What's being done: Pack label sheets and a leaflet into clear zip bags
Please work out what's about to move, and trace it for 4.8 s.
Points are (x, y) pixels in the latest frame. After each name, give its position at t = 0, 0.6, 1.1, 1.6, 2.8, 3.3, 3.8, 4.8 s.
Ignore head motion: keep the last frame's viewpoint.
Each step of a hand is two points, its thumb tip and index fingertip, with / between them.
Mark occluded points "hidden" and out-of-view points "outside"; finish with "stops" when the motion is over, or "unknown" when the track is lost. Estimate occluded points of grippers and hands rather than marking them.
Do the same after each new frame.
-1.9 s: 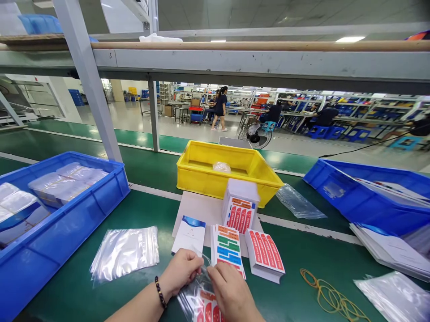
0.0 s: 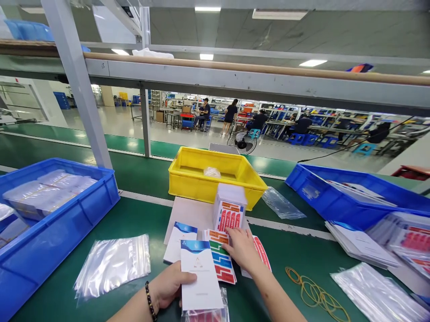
white and blue leaflet: (200, 274) (202, 293) hidden hidden hidden hidden hidden hidden
multicolour label sheet: (220, 254) (229, 264) (206, 290) (206, 288) (204, 249) (206, 255) hidden hidden
red label sheet: (262, 253) (254, 246) (249, 241) (251, 242) (203, 284) (205, 290) (224, 249) (215, 267)
left hand: (200, 279)/(207, 269) (197, 261)/(212, 273) (206, 272)/(208, 274) (205, 271)/(208, 272) (204, 270)/(210, 271) (209, 280)/(214, 282) (203, 299)/(206, 306) (202, 292)/(206, 296)
right hand: (224, 240)/(224, 232) (239, 238)/(236, 244) (243, 245)/(241, 252) (250, 248)/(253, 259) (219, 269)/(211, 265) (220, 256)/(220, 260) (241, 243)/(241, 241) (227, 252)/(225, 249)

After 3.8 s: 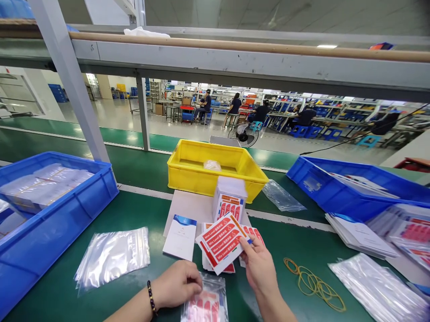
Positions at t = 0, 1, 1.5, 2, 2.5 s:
red label sheet: (222, 241) (213, 260) (202, 298) (203, 304) (203, 307)
left hand: (201, 289)/(204, 296) (200, 283)/(204, 287) (203, 271)/(204, 277) (202, 272)/(197, 272) (202, 277)/(198, 277)
right hand: (240, 236)/(240, 233) (226, 244)/(224, 241) (212, 260)/(212, 268) (215, 279)/(206, 262) (208, 275)/(212, 281)

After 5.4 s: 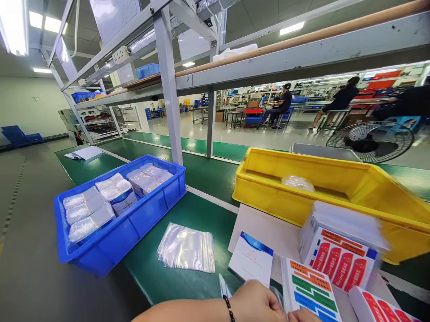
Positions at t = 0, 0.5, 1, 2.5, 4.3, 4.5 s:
clear zip bag: (277, 302) (274, 315) outside hidden hidden hidden
white and blue leaflet: (252, 259) (252, 259) (252, 259) outside hidden (295, 321)
left hand: outside (276, 294)/(282, 299) outside (297, 321)/outside unknown

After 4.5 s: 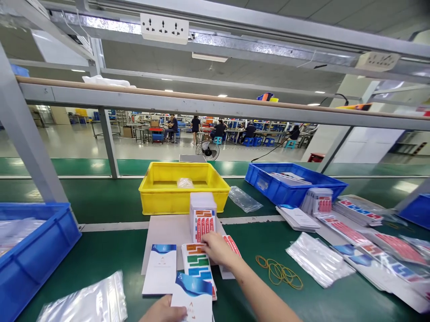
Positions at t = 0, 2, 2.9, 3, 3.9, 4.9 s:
clear zip bag: hidden (216, 304) (216, 304) (216, 304) outside outside
multicolour label sheet: (198, 264) hidden hidden (184, 291) hidden hidden
red label sheet: (231, 245) (224, 243) (222, 242) (206, 264) (200, 265) (191, 296)
right hand: (204, 246)/(202, 247) (226, 245)/(231, 248) (233, 241)/(231, 240) (214, 253)/(216, 256) (210, 253)/(209, 251) (199, 270)/(195, 260)

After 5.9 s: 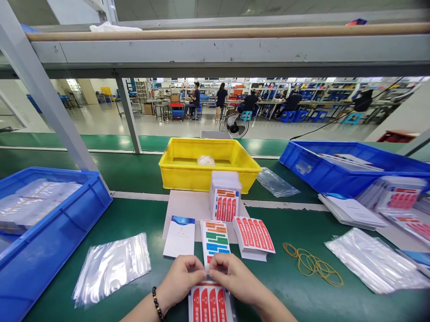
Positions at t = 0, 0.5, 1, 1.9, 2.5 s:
clear zip bag: hidden hidden (117, 262) (200, 279) (205, 275)
left hand: (208, 275)/(203, 279) (192, 250)/(196, 252) (131, 264)/(123, 272) (205, 254)/(200, 270) (199, 267)/(193, 274)
right hand: (212, 272)/(213, 280) (217, 268)/(215, 274) (217, 250)/(219, 259) (206, 270)/(195, 253) (210, 255)/(208, 261)

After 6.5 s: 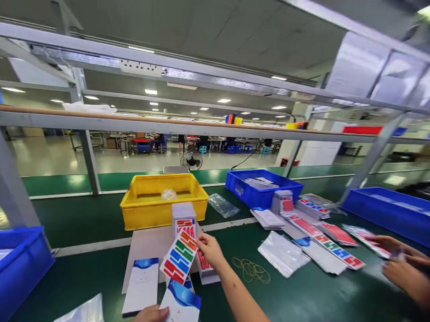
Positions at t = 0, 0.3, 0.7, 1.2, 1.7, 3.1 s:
white and blue leaflet: hidden (173, 306) (179, 293) (186, 277) hidden hidden
multicolour label sheet: (180, 257) (195, 250) (172, 306) (164, 306) (164, 309) (165, 311)
right hand: (193, 239)/(196, 244) (202, 240)/(203, 246) (181, 274)/(183, 283) (212, 266)/(210, 262) (216, 268)/(209, 261) (213, 270)/(210, 269)

